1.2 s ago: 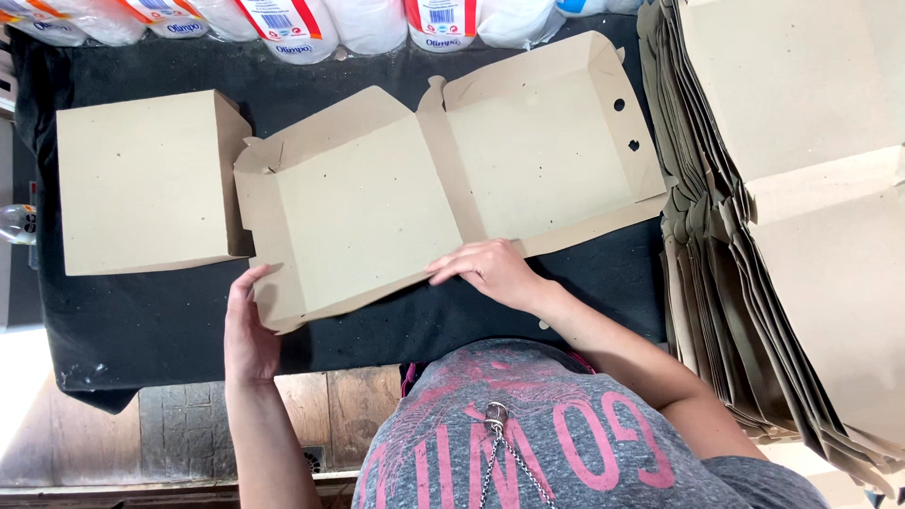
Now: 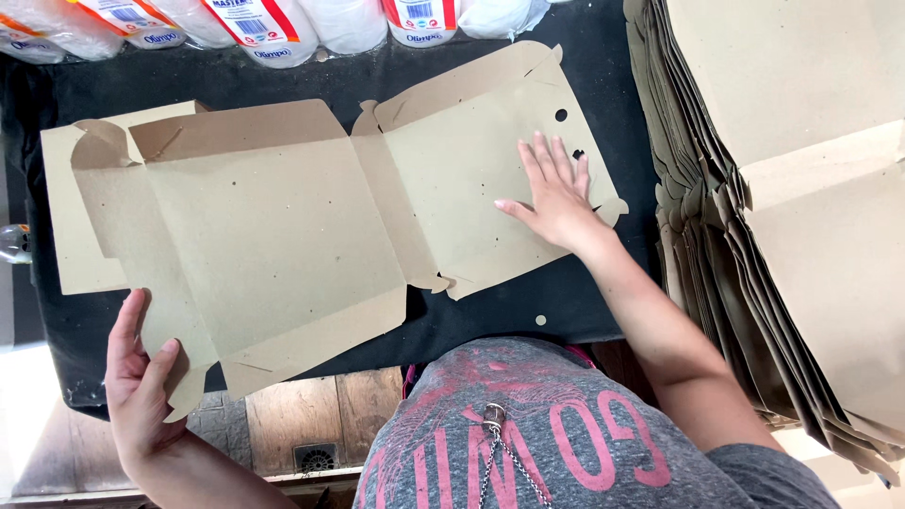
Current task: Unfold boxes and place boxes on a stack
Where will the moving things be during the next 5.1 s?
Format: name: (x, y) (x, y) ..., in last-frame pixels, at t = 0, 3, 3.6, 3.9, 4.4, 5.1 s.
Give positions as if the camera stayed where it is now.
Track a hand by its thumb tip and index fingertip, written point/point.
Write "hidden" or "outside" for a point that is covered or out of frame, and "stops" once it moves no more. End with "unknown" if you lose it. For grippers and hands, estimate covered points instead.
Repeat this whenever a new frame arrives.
brown cardboard clamshell box: (393, 205) (828, 181) stops
brown cardboard clamshell box: (78, 205) (78, 205) (78, 205) (78, 205) (133, 202) (269, 145)
left hand: (174, 343)/(138, 296) (519, 165)/(546, 147) (399, 240)/(420, 218) (240, 272)/(171, 281) (135, 253)/(137, 295) (271, 226)/(220, 251)
right hand: (498, 202)/(522, 141) (838, 449)/(878, 364) (698, 193)/(722, 162) (638, 194)/(644, 167) (599, 224)/(596, 200) (484, 256)/(467, 226)

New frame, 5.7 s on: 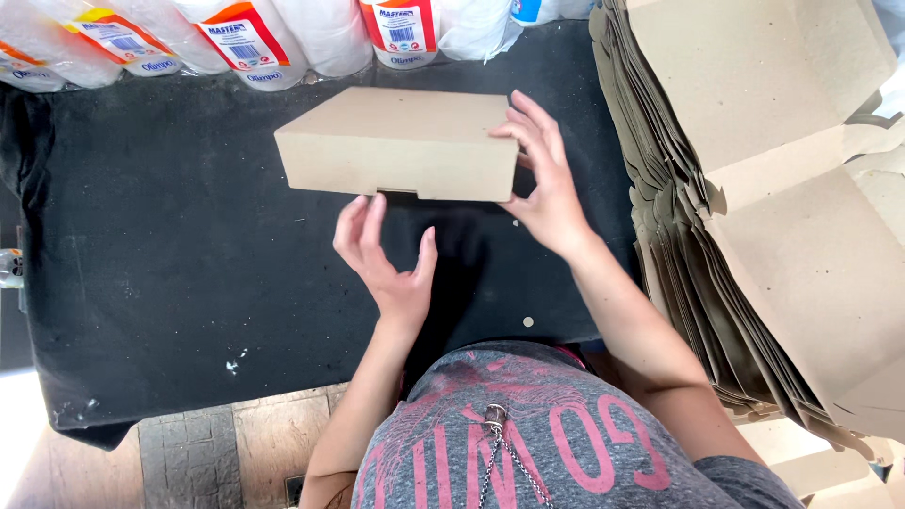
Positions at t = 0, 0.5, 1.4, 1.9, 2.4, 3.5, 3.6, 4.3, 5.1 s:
brown cardboard clamshell box: (399, 144) (428, 146) (429, 115) (431, 128) (426, 139) (432, 149) (434, 149) (436, 154) (521, 121)
left hand: (429, 227)/(378, 198) (441, 196)/(437, 169) (452, 199)/(448, 180) (443, 207)/(414, 201) (445, 230)/(440, 178) (355, 204)/(353, 212) (363, 209)/(366, 226) (382, 254)/(387, 207) (445, 279)/(433, 247)
right hand: (488, 190)/(493, 135) (517, 174)/(530, 91) (542, 62)/(559, 1) (529, 161)/(531, 154) (518, 178)/(518, 185) (522, 223)/(551, 185) (523, 225)/(550, 188) (561, 249)/(527, 154) (645, 102)/(684, 103)

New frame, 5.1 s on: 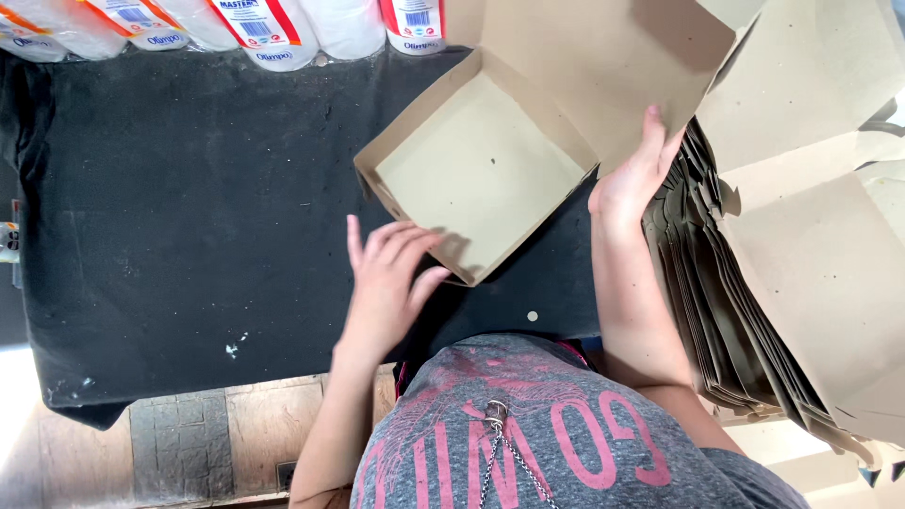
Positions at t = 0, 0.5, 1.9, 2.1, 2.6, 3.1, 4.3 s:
brown cardboard clamshell box: (537, 113) (542, 115) (521, 133) (521, 133) (462, 143) (381, 157) (369, 160)
left hand: (452, 271)/(442, 239) (433, 230)/(423, 204) (438, 204)/(426, 206) (431, 201)/(418, 204) (315, 233)/(312, 235) (388, 259)/(369, 244) (465, 250)/(476, 215)
right hand: (662, 100)/(700, 103) (634, 125)/(678, 115) (523, 213)/(516, 215) (525, 219)/(518, 221) (525, 218)/(541, 186) (476, 222)/(477, 219) (534, 222)/(526, 223)

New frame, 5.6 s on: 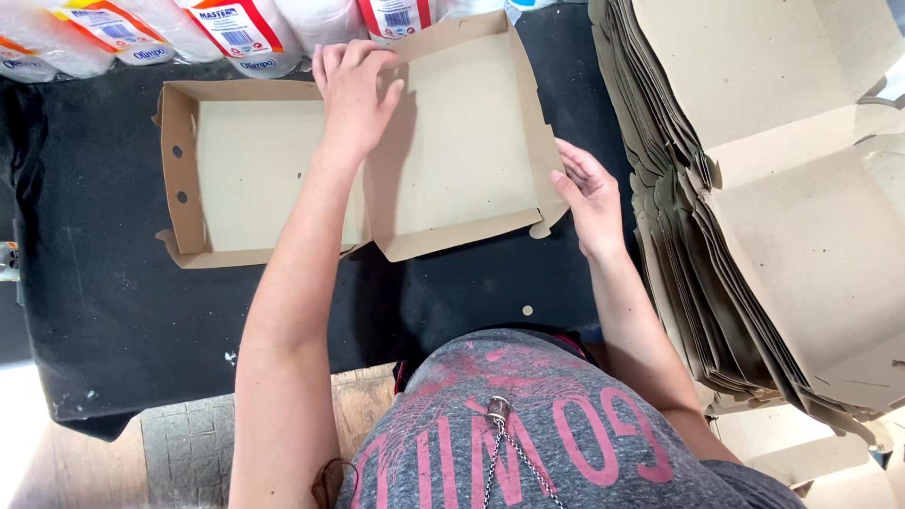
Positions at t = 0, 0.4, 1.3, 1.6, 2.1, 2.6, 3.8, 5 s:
brown cardboard clamshell box: (368, 163) (341, 164) (258, 139) (339, 175) (354, 173) (400, 150) (404, 151) (403, 182)
left hand: (398, 83)/(398, 62) (347, 39)/(333, 24) outside/(73, 227) (248, 302)/(258, 266) (391, 254)/(394, 251) (419, 221)/(415, 224) (248, 256)/(247, 254) (301, 225)/(289, 191)
right hand: (551, 174)/(556, 140) (585, 154)/(601, 113) (613, 172)/(629, 138) (568, 205)/(563, 174) (502, 229)/(502, 226) (543, 211)/(544, 210) (394, 251)/(382, 246) (378, 354)/(348, 338)

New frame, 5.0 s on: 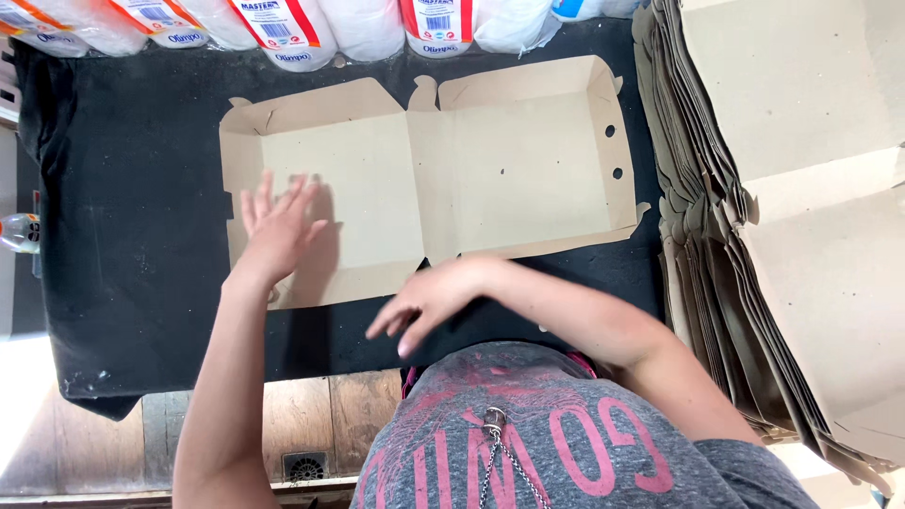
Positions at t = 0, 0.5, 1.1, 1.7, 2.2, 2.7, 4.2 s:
brown cardboard clamshell box: (431, 184) (438, 179) (437, 182) (438, 177) (488, 179) (903, 160) (826, 230)
left hand: (327, 219)/(317, 184) (419, 143)/(398, 107) (312, 166)/(281, 142) (241, 258)/(215, 244) (194, 236)/(196, 237) (434, 152)/(457, 109) (453, 99)/(436, 41)
right hand: (400, 360)/(369, 339) (481, 137)/(499, 90) (534, 122)/(549, 89) (612, 180)/(644, 135) (786, 227)/(814, 198) outside (519, 99)/(579, 7)

